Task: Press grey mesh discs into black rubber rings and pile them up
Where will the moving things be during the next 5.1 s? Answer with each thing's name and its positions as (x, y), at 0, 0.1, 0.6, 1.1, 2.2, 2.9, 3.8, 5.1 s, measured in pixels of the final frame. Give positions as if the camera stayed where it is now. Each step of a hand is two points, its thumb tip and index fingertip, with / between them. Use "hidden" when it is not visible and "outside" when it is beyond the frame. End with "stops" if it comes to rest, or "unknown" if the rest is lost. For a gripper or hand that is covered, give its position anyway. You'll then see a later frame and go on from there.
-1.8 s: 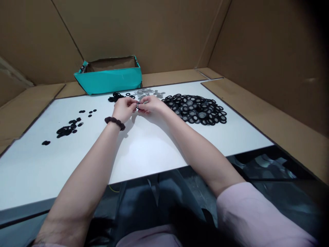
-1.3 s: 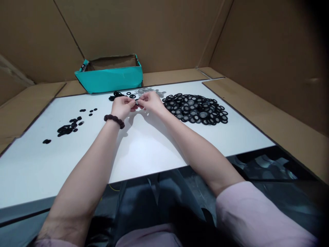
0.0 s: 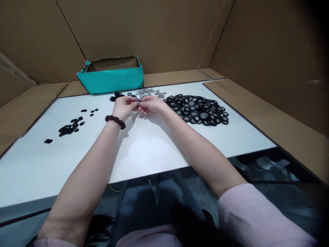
black rubber ring: (139, 104) (138, 104) (138, 102) (138, 103) (138, 102) (137, 99) (136, 106) (134, 99)
left hand: (138, 103)/(138, 101) (138, 103)/(138, 101) (138, 103)/(137, 103) (137, 102)/(138, 100) (135, 102)/(138, 99) (136, 99)/(136, 101) (135, 104)/(136, 109) (134, 101)/(133, 102)

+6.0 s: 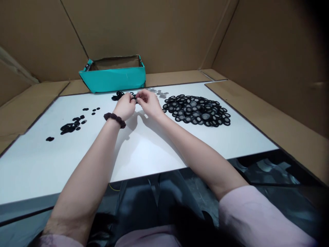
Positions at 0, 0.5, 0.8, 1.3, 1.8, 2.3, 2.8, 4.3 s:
black rubber ring: (134, 98) (135, 96) (134, 95) (135, 98) (136, 108) (139, 109) (141, 109) hidden
left hand: (134, 101)/(134, 101) (134, 98)/(134, 97) (133, 96)/(132, 96) (137, 101)/(137, 101) (138, 108)/(139, 106) (141, 110)/(142, 108) (142, 111)/(143, 110) (115, 99)/(115, 98)
right hand: (138, 99)/(136, 98) (134, 97)/(137, 97) (133, 95)/(136, 94) (136, 99)/(131, 98) (139, 109)/(132, 104) (141, 109)/(136, 106) (141, 106)/(136, 108) (161, 98)/(159, 99)

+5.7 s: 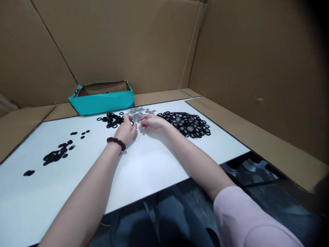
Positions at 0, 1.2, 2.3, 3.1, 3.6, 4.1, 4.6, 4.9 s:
black rubber ring: (132, 123) (136, 123) stops
grey mesh disc: (140, 119) (138, 124) stops
left hand: (136, 124)/(133, 119) (138, 127)/(139, 121) (140, 131)/(142, 125) (139, 130)/(142, 124) stops
right hand: (141, 123)/(138, 120) (138, 125)/(138, 125) (139, 128)/(139, 128) (138, 128)/(140, 128) (137, 130)/(140, 129) (139, 127)/(139, 127) (136, 126)/(140, 127) (136, 127)/(137, 126)

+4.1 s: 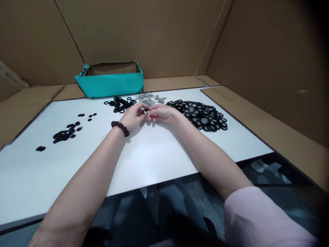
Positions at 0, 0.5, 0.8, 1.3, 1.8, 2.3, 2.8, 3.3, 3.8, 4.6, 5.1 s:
left hand: (146, 117)/(149, 111) (145, 115)/(149, 110) (145, 116)/(150, 110) (144, 114)/(145, 106) (144, 113)/(148, 107) (147, 115)/(149, 108) (148, 116)/(150, 111) (148, 114)/(149, 112) (147, 113)/(145, 115) (145, 110)/(144, 109) (144, 109)/(143, 111)

